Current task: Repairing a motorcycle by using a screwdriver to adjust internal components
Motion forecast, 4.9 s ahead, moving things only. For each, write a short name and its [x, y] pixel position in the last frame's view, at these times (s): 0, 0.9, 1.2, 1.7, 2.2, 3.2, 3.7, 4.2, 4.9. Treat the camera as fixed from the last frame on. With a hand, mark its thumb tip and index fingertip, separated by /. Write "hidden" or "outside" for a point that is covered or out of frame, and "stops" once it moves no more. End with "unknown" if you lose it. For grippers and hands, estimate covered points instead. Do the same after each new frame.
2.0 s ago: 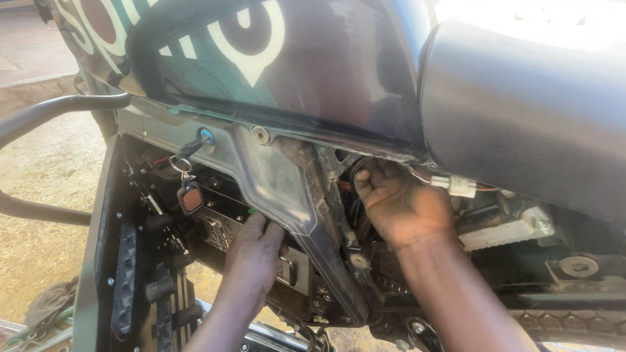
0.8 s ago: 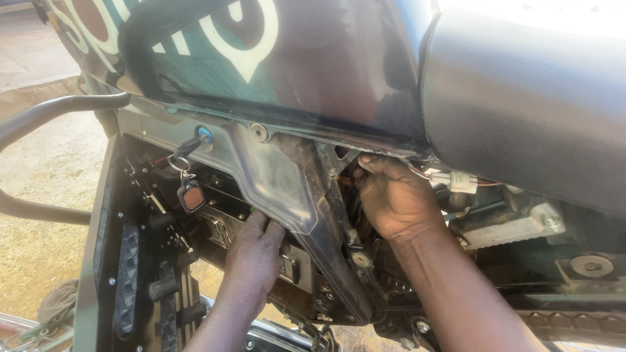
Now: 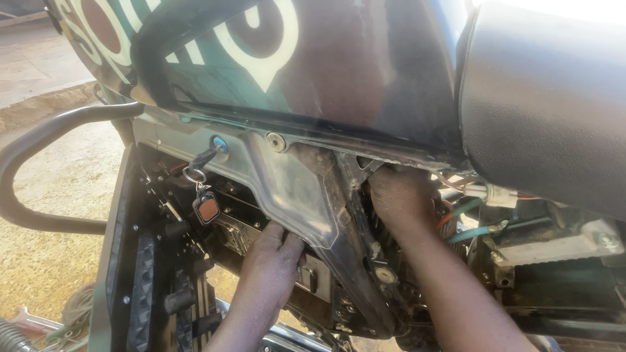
left hand: [302, 232]/[308, 239] [304, 228]/[309, 235] [300, 227]/[306, 224] [301, 228]/[309, 218] [302, 232]/[304, 214] [304, 228]/[312, 226] [306, 224]/[307, 216] [303, 226]/[309, 241] [304, 228]/[309, 240]
right hand: [373, 168]/[387, 191] [403, 193]/[397, 203] [401, 191]/[401, 190] [407, 187]/[406, 183] [403, 200]/[399, 197] [386, 173]/[389, 166] [394, 171]/[400, 160] [399, 158]/[395, 155] [399, 150]/[395, 142]

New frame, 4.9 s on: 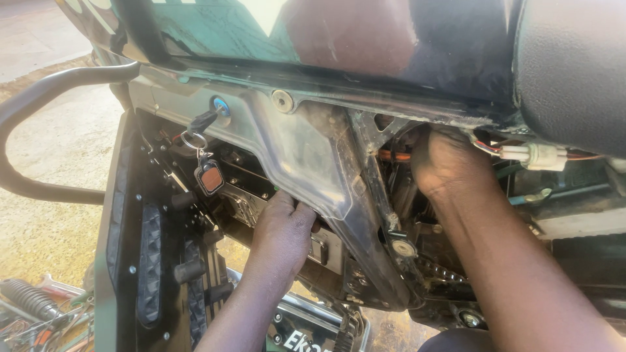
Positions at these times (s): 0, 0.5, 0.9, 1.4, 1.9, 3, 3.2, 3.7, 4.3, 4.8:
right hand: [419, 114]/[414, 105] [422, 114]/[417, 102] [422, 110]/[416, 95] [422, 111]/[420, 93] [423, 110]/[423, 90] [419, 119]/[421, 98] [421, 117]/[421, 96] [422, 119]/[426, 106] [420, 119]/[426, 104] [422, 119]/[431, 104]

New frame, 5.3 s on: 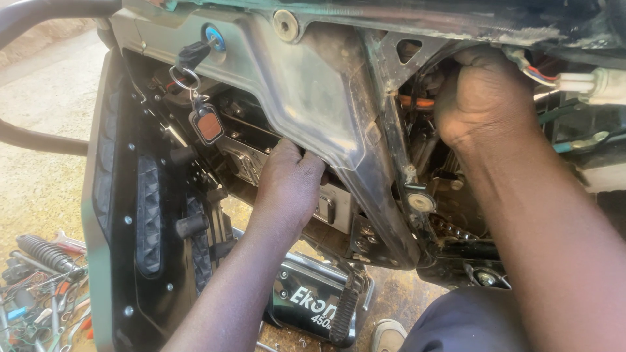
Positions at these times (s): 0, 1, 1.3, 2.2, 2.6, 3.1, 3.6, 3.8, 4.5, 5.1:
screwdriver with red and black handle: hidden hidden hidden [291, 213] [300, 234] [290, 234] [279, 233] [274, 233] [293, 164] [291, 163]
left hand: [320, 146]/[325, 137] [321, 143]/[328, 139] [321, 142]/[324, 134] [326, 159]/[321, 164] [320, 156]/[331, 156] [313, 152]/[320, 167] [321, 150]/[327, 151] [315, 161]/[312, 181] [307, 176]/[304, 170] [293, 178]/[286, 179]

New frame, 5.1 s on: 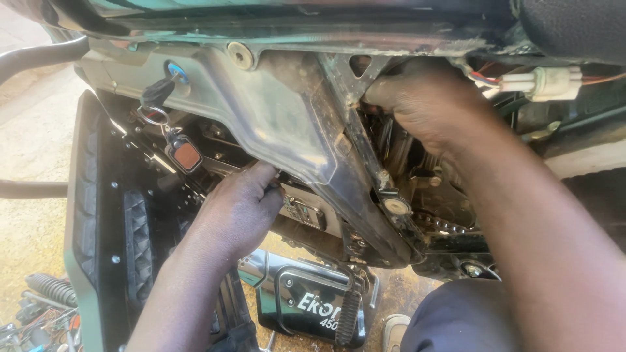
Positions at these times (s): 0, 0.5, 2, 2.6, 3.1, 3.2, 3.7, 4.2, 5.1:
left hand: [277, 193]/[271, 195] [287, 184]/[275, 191] [268, 180]/[279, 184] [253, 189]/[267, 179] [271, 190]/[277, 178] [272, 188]/[280, 179] [255, 198]/[276, 188] [285, 193]/[281, 188] [271, 189]/[275, 201]
right hand: [364, 102]/[377, 110] [367, 103]/[373, 112] [362, 108]/[363, 108] [363, 107]/[368, 109] [362, 107]/[360, 95] [365, 108]/[368, 101] [359, 106]/[354, 85] [366, 103]/[370, 97] [363, 112]/[356, 92]

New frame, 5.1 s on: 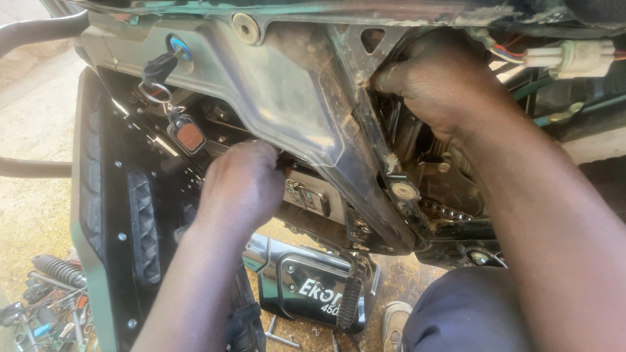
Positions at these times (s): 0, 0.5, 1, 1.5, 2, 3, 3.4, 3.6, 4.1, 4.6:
left hand: [275, 171]/[278, 184] [287, 168]/[278, 178] [267, 174]/[274, 177] [274, 176]/[284, 182] [280, 167]/[284, 179] [282, 170]/[275, 174] [278, 170]/[279, 177] [282, 169]/[278, 177] [279, 167]/[279, 177] [294, 163]/[289, 176]
right hand: [371, 92]/[364, 71] [371, 90]/[360, 68] [372, 92]/[366, 68] [369, 89]/[358, 59] [373, 93]/[359, 72] [371, 88]/[360, 73] [367, 87]/[350, 62] [362, 85]/[346, 59] [369, 86]/[357, 68] [371, 87]/[352, 70]

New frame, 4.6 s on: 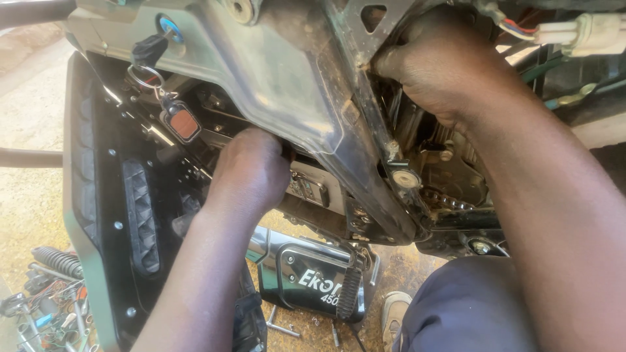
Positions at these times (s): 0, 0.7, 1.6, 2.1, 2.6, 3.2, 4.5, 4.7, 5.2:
screwdriver with red and black handle: hidden [297, 156] [285, 163] [306, 155] [293, 154] [299, 153] stops
left hand: [293, 152]/[288, 165] [314, 163]/[291, 195] [292, 173]/[298, 172] [309, 162]/[297, 186] [303, 160]/[276, 188] [310, 157]/[284, 185] [310, 154]/[279, 184] [312, 151]/[277, 186] [310, 153]/[283, 183]
right hand: [373, 72]/[353, 53] [377, 67]/[396, 72] [380, 74]/[402, 73] [379, 75]/[402, 51] [384, 68]/[409, 57] [380, 70]/[413, 43] [386, 70]/[398, 72] [381, 65]/[393, 87] [380, 72]/[404, 51]

